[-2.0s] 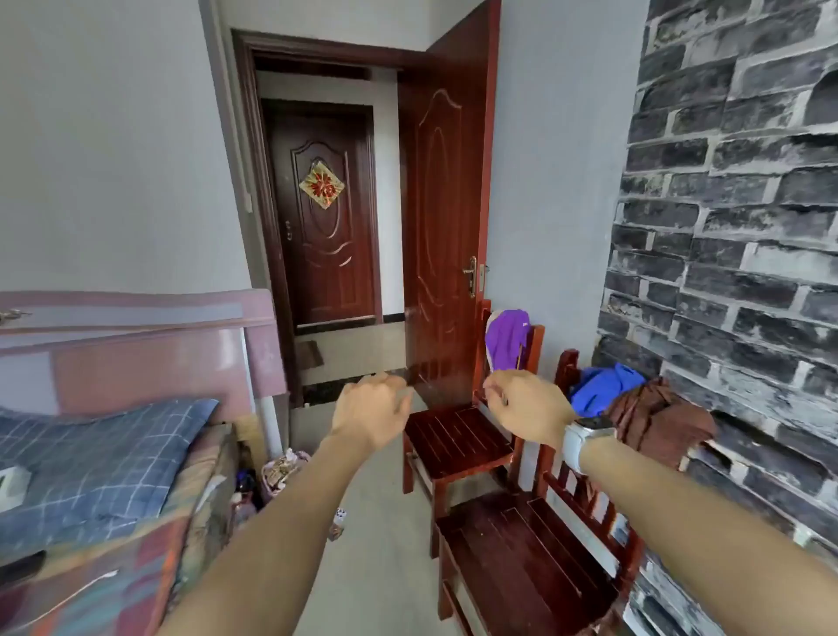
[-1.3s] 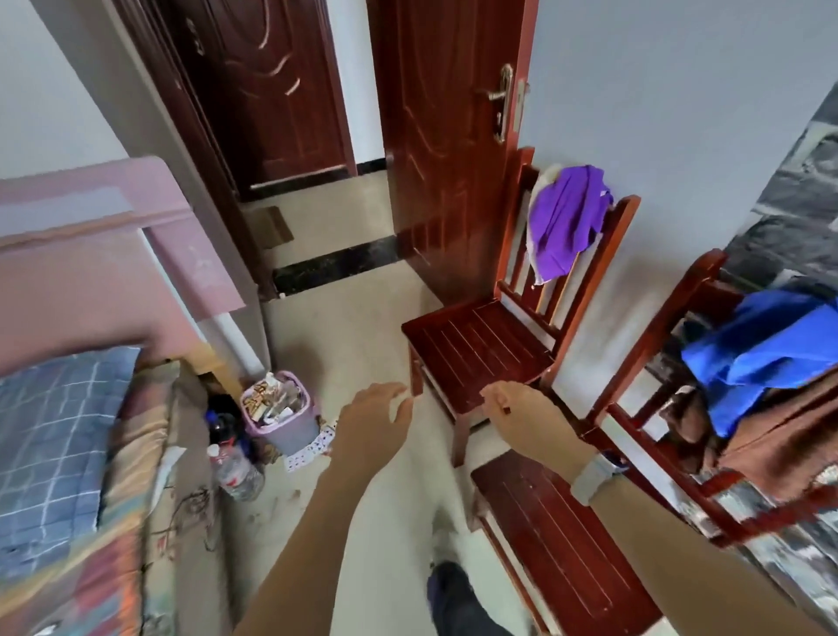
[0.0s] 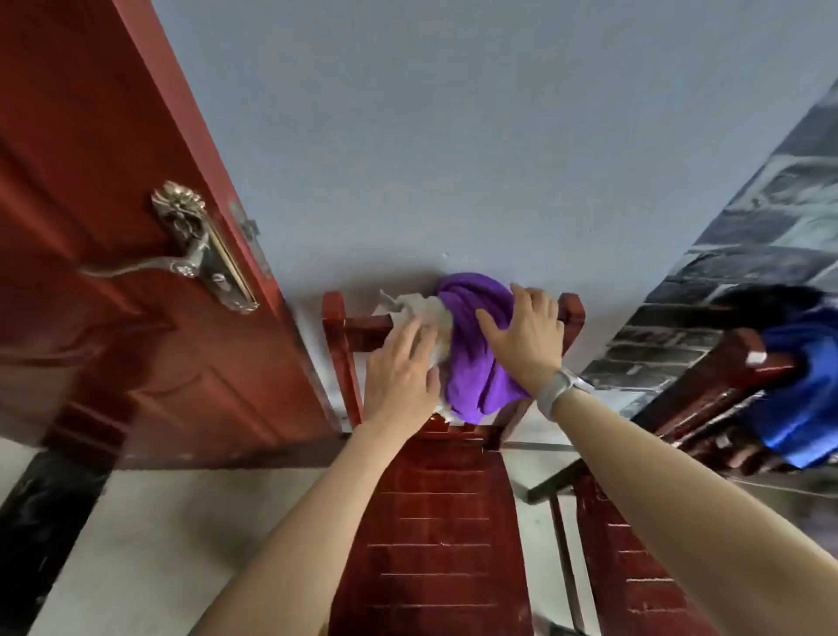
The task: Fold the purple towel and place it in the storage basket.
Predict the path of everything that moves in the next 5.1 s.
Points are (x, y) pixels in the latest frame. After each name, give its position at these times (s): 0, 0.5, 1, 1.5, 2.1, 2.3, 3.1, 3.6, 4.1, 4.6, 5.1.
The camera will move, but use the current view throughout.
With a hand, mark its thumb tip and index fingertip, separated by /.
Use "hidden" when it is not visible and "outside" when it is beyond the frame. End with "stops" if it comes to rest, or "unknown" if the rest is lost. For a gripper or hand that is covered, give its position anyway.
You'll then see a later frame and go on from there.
purple towel: (474, 344) (537, 297) (646, 425) (723, 572) outside (609, 568) (598, 597) (626, 554) (540, 549) (536, 567) (491, 571)
left hand: (431, 371)/(430, 333) (438, 348)/(439, 319) (607, 412)/(620, 327) outside/(805, 583) (764, 529)/(714, 510) (590, 493)/(579, 451) (648, 524)/(639, 520) (604, 494)/(612, 499) (505, 494)/(510, 494) (394, 490)/(396, 484) (403, 543)/(393, 503)
right hand: (481, 312)/(513, 288) (581, 252)/(585, 242) (747, 426)/(749, 392) outside (695, 606)/(668, 591) (699, 564)/(694, 566) (650, 581)/(641, 575) (616, 502)/(597, 492) (613, 513)/(612, 507) (679, 537)/(676, 539) (643, 558)/(613, 545)

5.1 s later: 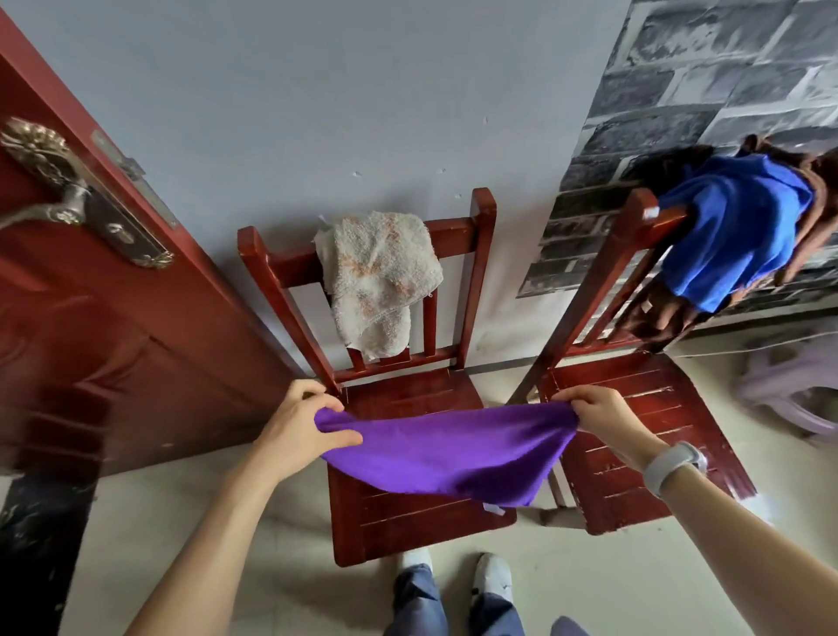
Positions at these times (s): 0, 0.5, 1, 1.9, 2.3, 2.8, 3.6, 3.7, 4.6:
purple towel: (452, 452) (400, 376) (402, 433) (410, 461) (411, 465) stops
left hand: (361, 440)/(347, 411) (285, 368)/(302, 353) (311, 491)/(337, 474) (367, 424)/(370, 410) (355, 408)/(353, 394) (363, 461)/(365, 461) (363, 413)/(360, 410) (360, 415)/(356, 413) (344, 420)/(341, 418)
right hand: (577, 408)/(550, 402) (522, 359)/(520, 353) (503, 483)/(502, 478) (454, 420)/(450, 417) (447, 390)/(443, 378) (471, 445)/(466, 447) (479, 412)/(478, 408) (483, 413)/(479, 410) (503, 418)/(499, 415)

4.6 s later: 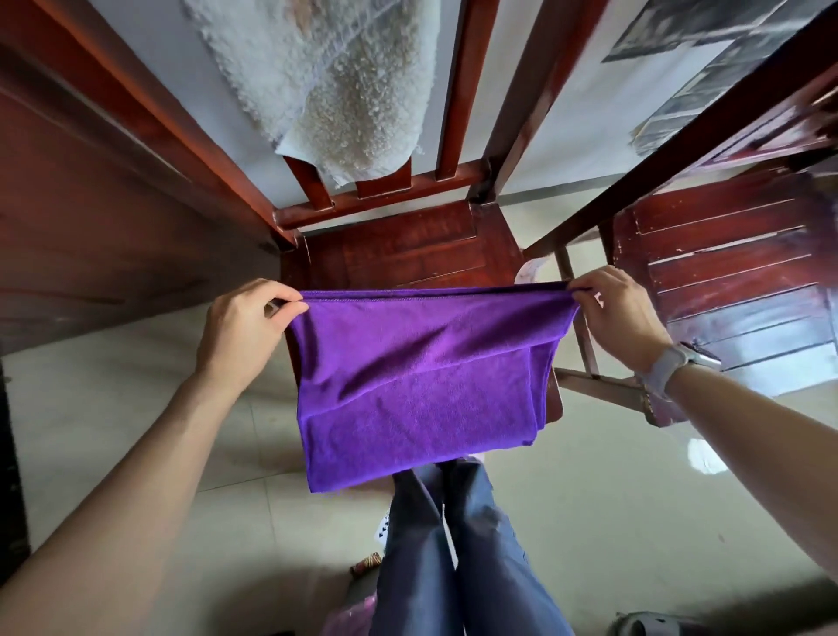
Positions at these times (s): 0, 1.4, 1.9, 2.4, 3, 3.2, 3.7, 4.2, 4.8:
purple towel: (426, 376) hidden hidden hidden (774, 294) (636, 300) (441, 196) (427, 347) (429, 364)

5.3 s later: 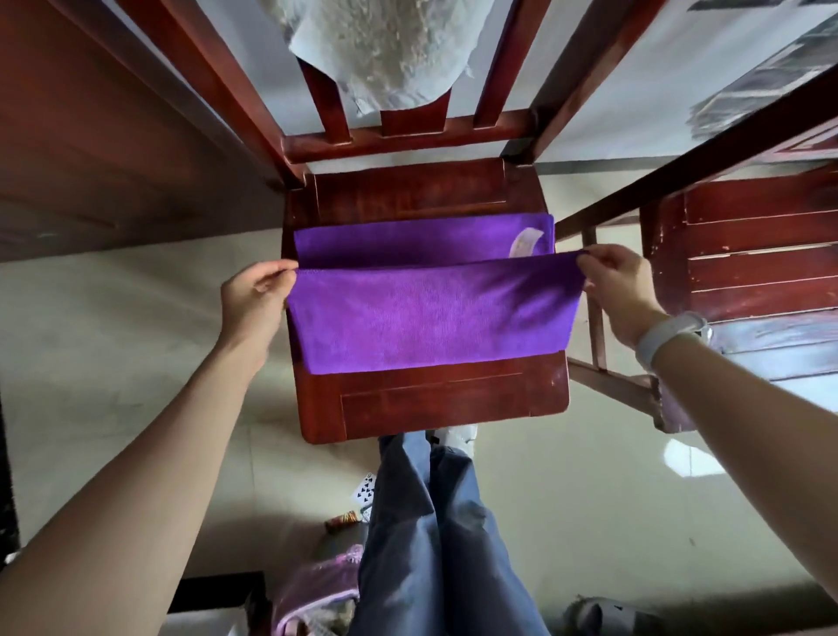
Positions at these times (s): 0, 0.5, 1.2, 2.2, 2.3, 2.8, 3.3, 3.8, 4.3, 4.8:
purple towel: (432, 299) (430, 285) (431, 276) (428, 285) (428, 285) (430, 283) (425, 285) (425, 285) (425, 283) (404, 287)
left hand: (290, 275)/(297, 261) (294, 228)/(301, 219) (303, 221)/(297, 213) (299, 263)/(291, 261) (300, 240)/(288, 236) (321, 242)/(311, 216) (359, 266)/(346, 229) (378, 304)/(365, 265) (407, 324)/(394, 289) (366, 310)/(375, 300)
right hand: (580, 260)/(576, 252) (562, 208)/(562, 206) (553, 202)/(558, 202) (545, 267)/(558, 260) (550, 237)/(562, 235) (528, 232)/(532, 202) (486, 248)/(485, 214) (536, 266)/(553, 234) (550, 277)/(548, 290) (482, 264)/(484, 269)

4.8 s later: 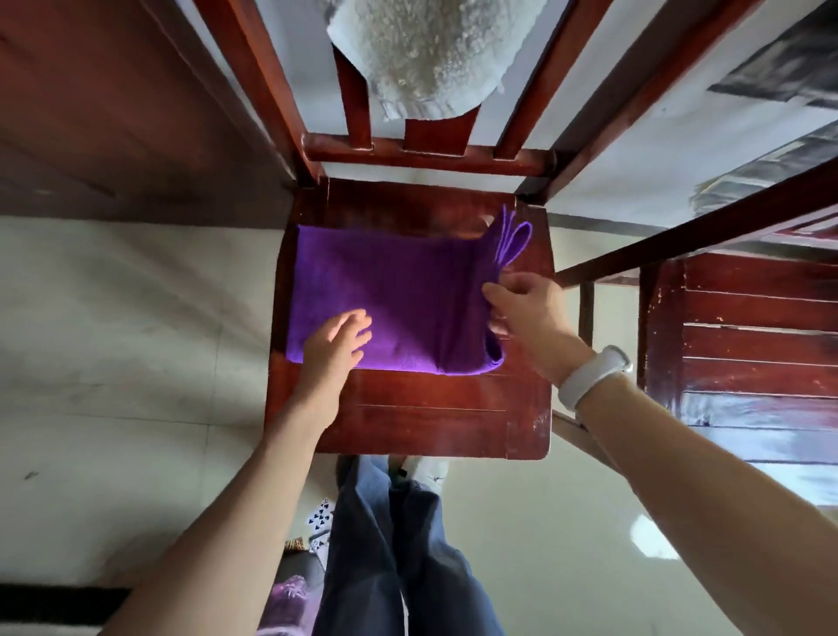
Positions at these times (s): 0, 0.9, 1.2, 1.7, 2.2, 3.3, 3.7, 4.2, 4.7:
purple towel: (399, 299) (363, 305) (355, 306) (354, 308) (358, 307) (367, 308) (402, 300) (414, 294) (449, 331)
left hand: (357, 316)/(368, 309) (312, 348)/(313, 335) (306, 359)/(306, 346) (309, 361)/(306, 359) (288, 349)/(290, 358) (344, 258)/(330, 224) (334, 274)/(322, 268) (361, 245)/(350, 240) (384, 266)/(389, 262)
right hand: (482, 289)/(483, 293) (334, 240)/(341, 225) (328, 249)/(327, 232) (320, 247)/(332, 240) (302, 224)/(306, 217) (397, 318)/(425, 323) (448, 287)/(468, 282) (465, 301)/(464, 308) (530, 343)/(536, 320)

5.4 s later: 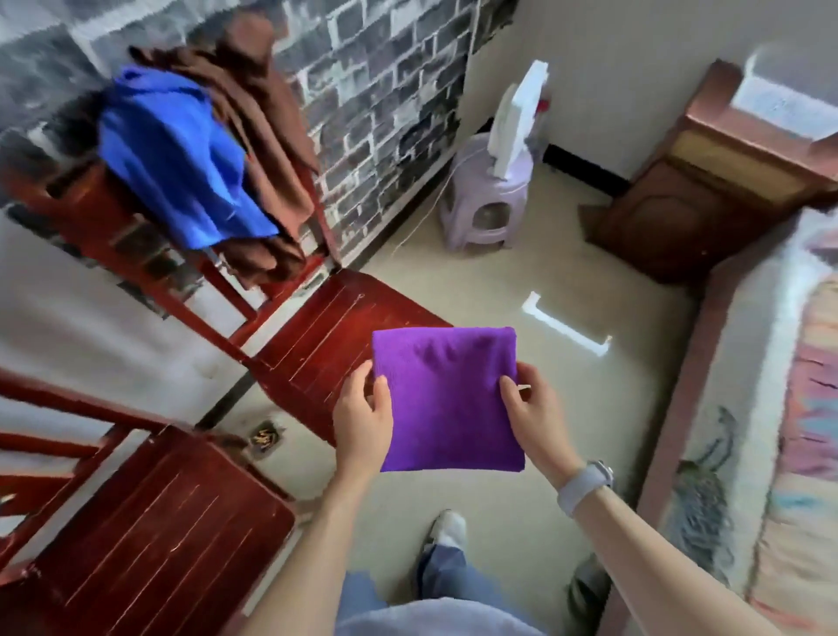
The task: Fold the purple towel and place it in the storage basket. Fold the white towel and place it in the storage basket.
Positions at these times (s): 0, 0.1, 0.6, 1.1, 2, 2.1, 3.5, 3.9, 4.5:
purple towel: (446, 399) (517, 366) (701, 198) (781, 98) (800, 71) (788, 84) (770, 86) (770, 86) hidden
left hand: (373, 380)/(366, 363) (453, 335)/(445, 319) (652, 161)/(646, 154) (741, 69)/(736, 67) (777, 56)/(768, 52) (767, 68)/(757, 62) (758, 27)/(750, 20) (650, 56)/(625, 64) (586, 361)/(550, 376)
right hand: (494, 375)/(491, 367) (578, 349)/(572, 340) (756, 201)/(754, 196) (827, 103)/(825, 103) (831, 77)/(825, 79) (817, 91)/(811, 95) (784, 35)/(771, 41) (694, 35)/(688, 54) (567, 279)/(579, 288)

